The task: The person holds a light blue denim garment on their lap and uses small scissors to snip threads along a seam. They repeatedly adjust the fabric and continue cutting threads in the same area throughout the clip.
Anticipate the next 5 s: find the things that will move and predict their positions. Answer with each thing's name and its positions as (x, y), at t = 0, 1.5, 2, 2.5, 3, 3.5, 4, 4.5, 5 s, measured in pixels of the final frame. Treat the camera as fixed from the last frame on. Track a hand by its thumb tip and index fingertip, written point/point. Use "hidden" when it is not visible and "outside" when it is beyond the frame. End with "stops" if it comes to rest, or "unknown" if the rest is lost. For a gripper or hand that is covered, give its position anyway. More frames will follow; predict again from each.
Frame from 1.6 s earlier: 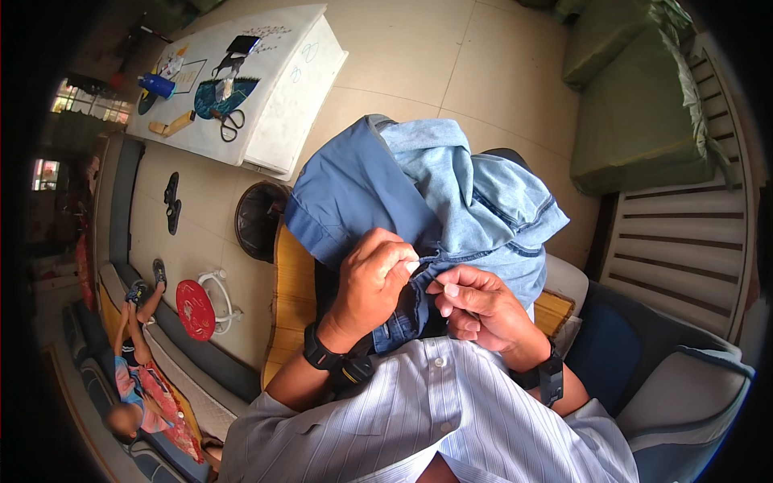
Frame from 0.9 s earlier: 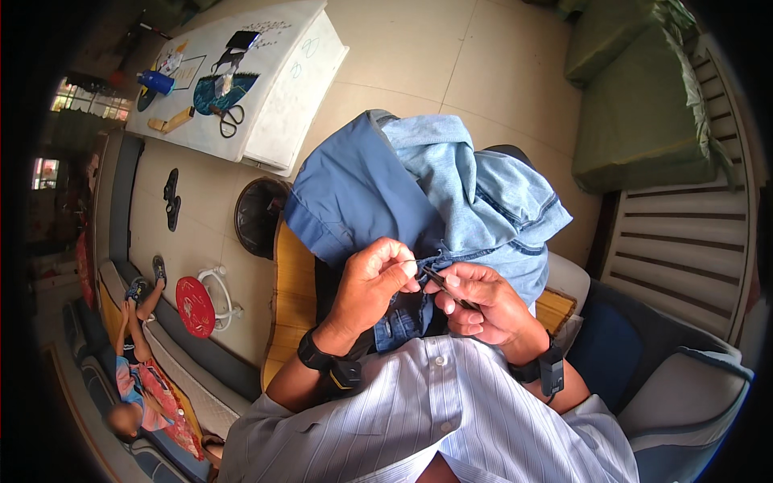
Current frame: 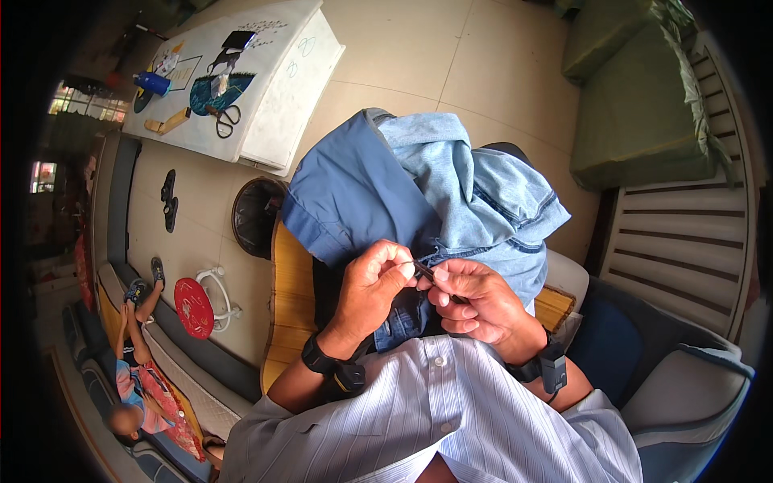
small metal thread snips: (436, 281) (468, 281) (512, 253) (486, 262) (479, 269) (480, 258) stops
left hand: (407, 265)/(409, 266) (246, 210)/(247, 216) (297, 217)/(293, 208) (427, 261)/(421, 261) (434, 282)/(431, 268) (433, 278)/(432, 265) (436, 276)/(438, 268) (431, 275)/(430, 279) (438, 284)/(437, 272)
right hand: (444, 270)/(427, 284) (470, 278)/(460, 277) (492, 274)/(506, 257) (462, 276)/(474, 261) (454, 283)/(466, 259) (456, 285)/(465, 249) (453, 283)/(463, 247) (454, 287)/(461, 250) (455, 285)/(459, 253)

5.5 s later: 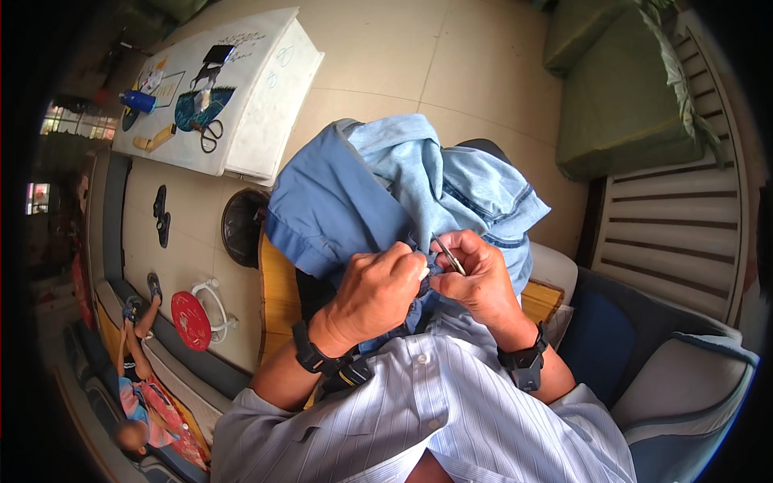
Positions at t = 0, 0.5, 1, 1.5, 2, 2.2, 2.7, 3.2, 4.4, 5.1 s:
small metal thread snips: (451, 256) (448, 257) (446, 257) (455, 275) (438, 288) (437, 285) stops
right hand: (433, 285)/(434, 251) (429, 283)/(431, 250) (428, 281)/(429, 248) (466, 270)/(444, 268) (449, 284)/(440, 297) (448, 278)/(437, 292) (451, 273)/(443, 290) (447, 275)/(438, 292) (448, 278)/(441, 291) (444, 276)/(435, 289)

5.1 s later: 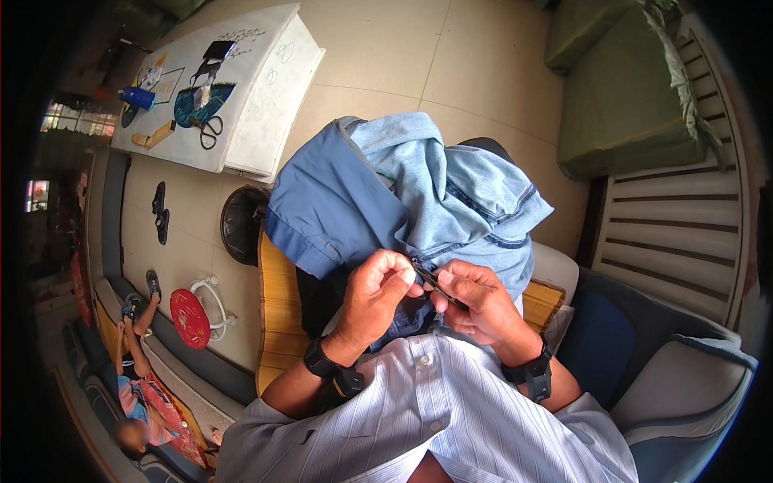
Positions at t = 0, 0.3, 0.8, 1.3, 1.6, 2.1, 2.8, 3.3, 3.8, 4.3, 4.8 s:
small metal thread snips: (435, 284) (434, 283) (430, 280) (437, 288) (436, 287) (434, 288) (437, 296) (460, 279) (495, 241) (473, 246) (458, 244)
left hand: (409, 271)/(410, 272) (408, 271)/(409, 273) (406, 270)/(407, 271) (405, 269)/(404, 269) (406, 270)/(405, 271) (405, 269)/(407, 267) (347, 261)/(351, 259) (221, 214)/(220, 215) (317, 246)/(312, 240) (415, 260)/(409, 258) (420, 270)/(413, 268)
right hand: (446, 276)/(437, 289) (445, 275)/(437, 289) (441, 271)/(438, 284) (447, 275)/(440, 291) (444, 273)/(441, 287) (441, 275)/(437, 290) (448, 286)/(435, 297) (468, 264)/(453, 276) (479, 264)/(484, 249) (460, 260)/(463, 257) (431, 272)/(441, 246)

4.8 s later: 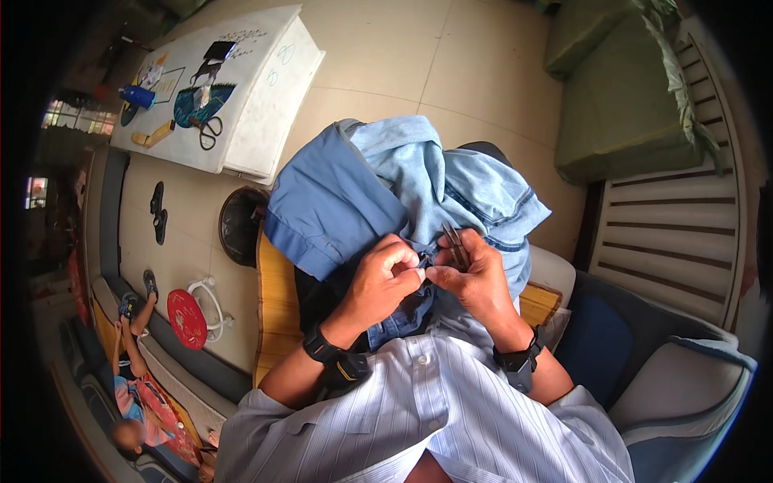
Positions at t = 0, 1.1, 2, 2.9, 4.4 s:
small metal thread snips: (457, 246) (465, 248) (502, 251) (565, 228) (454, 282)
left hand: (419, 272)/(412, 270) (420, 281)/(422, 265) (417, 276)/(424, 262) (435, 257)/(431, 257) (428, 270)/(425, 261)
right hand: (429, 274)/(439, 249) (442, 273)/(449, 248) (476, 281)/(486, 250) (555, 226)/(556, 224) (462, 273)/(446, 284)

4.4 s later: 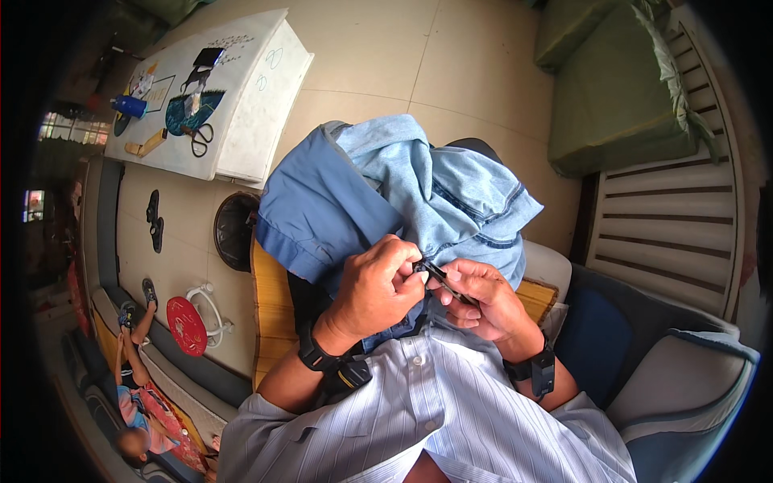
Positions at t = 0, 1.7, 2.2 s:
small metal thread snips: (446, 281) (465, 273) (457, 278)
left hand: (419, 270)/(415, 261) (402, 264)/(402, 265) (413, 268)/(410, 262)
right hand: (454, 272)/(438, 284) (477, 270)/(462, 274) (469, 268)/(448, 275)

